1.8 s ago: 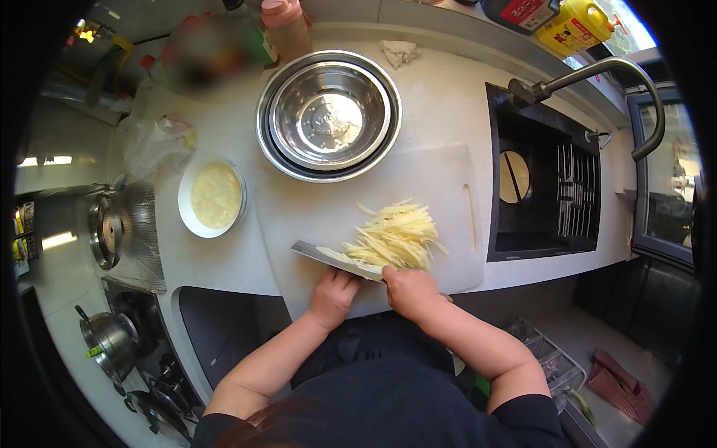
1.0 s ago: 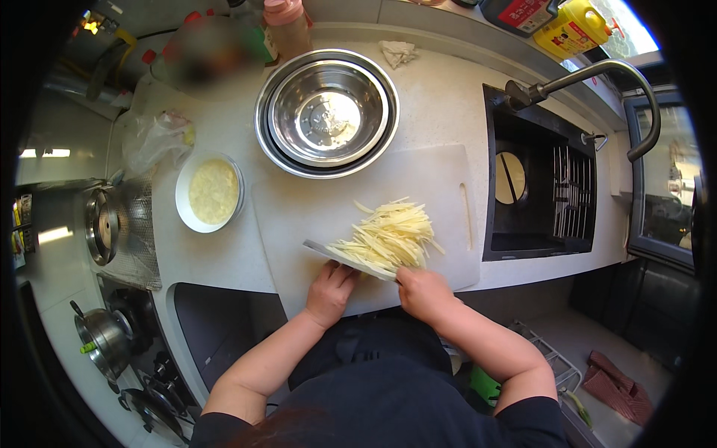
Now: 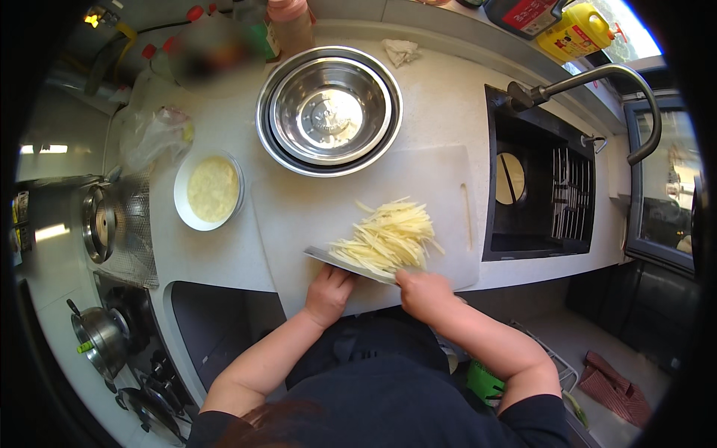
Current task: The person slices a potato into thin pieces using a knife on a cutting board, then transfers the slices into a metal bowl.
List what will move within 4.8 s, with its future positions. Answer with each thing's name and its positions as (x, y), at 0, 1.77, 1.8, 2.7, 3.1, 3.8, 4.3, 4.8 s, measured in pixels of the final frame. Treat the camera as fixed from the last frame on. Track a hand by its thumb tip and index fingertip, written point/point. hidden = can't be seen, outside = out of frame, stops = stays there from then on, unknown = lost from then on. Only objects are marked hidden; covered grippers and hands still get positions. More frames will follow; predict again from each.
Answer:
steel cleaver with wooden handle: (357, 267) (340, 269) (335, 269) (346, 266) (339, 267) (338, 268) (354, 276) (349, 273)
right hand: (404, 288)/(405, 286) (391, 292)/(391, 288) (387, 289)/(387, 286) (393, 290)/(394, 287) (388, 291)/(388, 288) (386, 292)/(386, 287) (398, 297)/(400, 295) (395, 295)/(398, 293)

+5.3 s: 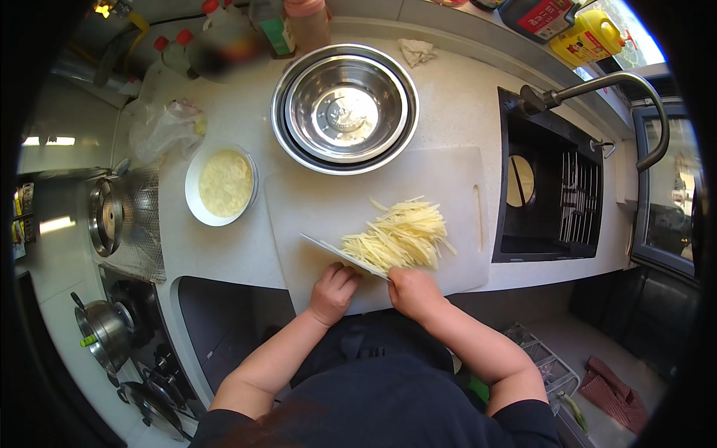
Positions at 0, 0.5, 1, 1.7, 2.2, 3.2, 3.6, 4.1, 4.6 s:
steel cleaver with wooden handle: (351, 259) (345, 266) (365, 275) (363, 274) (361, 274) (355, 270) (363, 276) (348, 265) (355, 273)
right hand: (393, 283)/(395, 283) (392, 290)/(392, 287) (407, 299)/(409, 296) (405, 297)/(406, 296) (405, 297)/(407, 296) (396, 294)/(399, 292) (405, 299)/(408, 299) (390, 290)/(393, 289) (396, 297)/(397, 295)

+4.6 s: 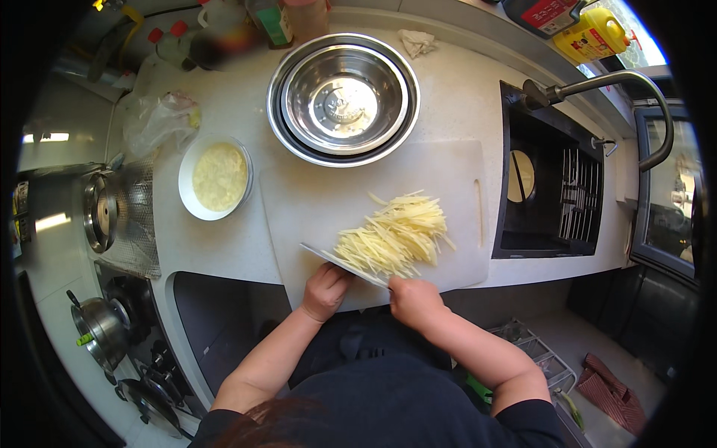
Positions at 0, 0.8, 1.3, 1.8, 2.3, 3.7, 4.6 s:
steel cleaver with wooden handle: (352, 268) (358, 273) (348, 264) (358, 271) (338, 260) (348, 267) (346, 264)
right hand: (393, 293)/(395, 291) (401, 297)/(404, 295) (389, 289)/(391, 287) (399, 295)/(401, 294) (378, 283)/(381, 283) (390, 291)/(392, 292) (386, 291)/(389, 291)

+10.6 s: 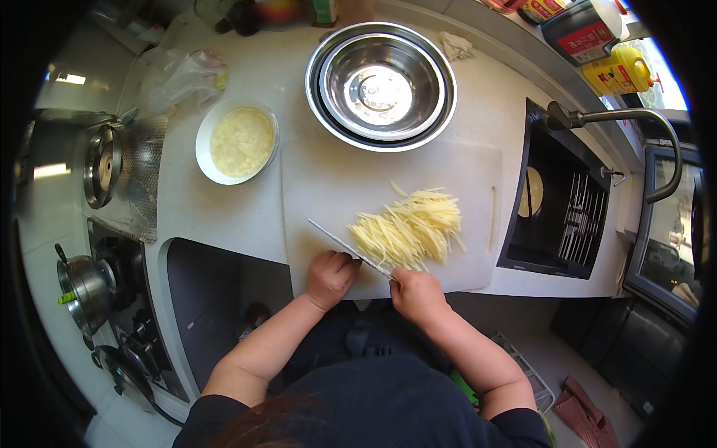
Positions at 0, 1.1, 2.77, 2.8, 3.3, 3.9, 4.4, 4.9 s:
steel cleaver with wooden handle: (355, 252) (352, 255) (351, 252) (350, 250) (361, 241) (354, 240) (338, 236) (345, 215)
left hand: (355, 265)/(356, 265) (353, 268)/(353, 267) (347, 263)/(349, 262) (347, 263)/(348, 262) (348, 258)/(347, 258) (347, 251)/(345, 248) stops
right hand: (394, 282)/(396, 283) (394, 284)/(396, 284) (387, 283)/(392, 284) (387, 282)/(392, 283) (395, 277)/(401, 280) (386, 277)/(391, 280) (374, 272)/(378, 273) (373, 260)/(380, 263)

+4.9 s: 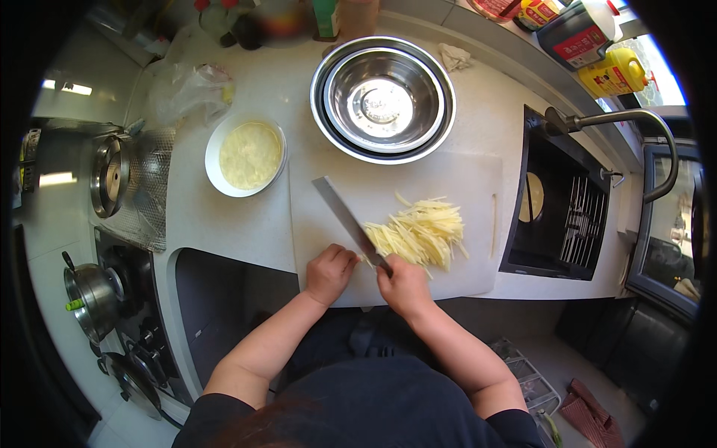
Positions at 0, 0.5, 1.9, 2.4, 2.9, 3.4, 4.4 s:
steel cleaver with wooden handle: (352, 225) (403, 266) (451, 283) (495, 233) (481, 185) stops
smaller stainless steel bowl: (384, 101) (384, 101) (384, 101) (379, 100) (369, 97) (373, 98) (561, 234)
pile of thin potato strips: (418, 234) (418, 234) (437, 230) (417, 247) stops
left hand: (356, 257)/(353, 257) (344, 219)/(338, 214) (434, 253)/(425, 226) (347, 112)/(330, 110) (345, 103)/(322, 107) (346, 107)/(325, 103) (552, 265)/(552, 261)
right hand: (379, 267)/(385, 270) (450, 276)/(455, 277) (491, 278)/(496, 284) (499, 269)/(512, 267) (471, 232)/(484, 218) (405, 143)/(400, 137) (510, 217)/(499, 204)

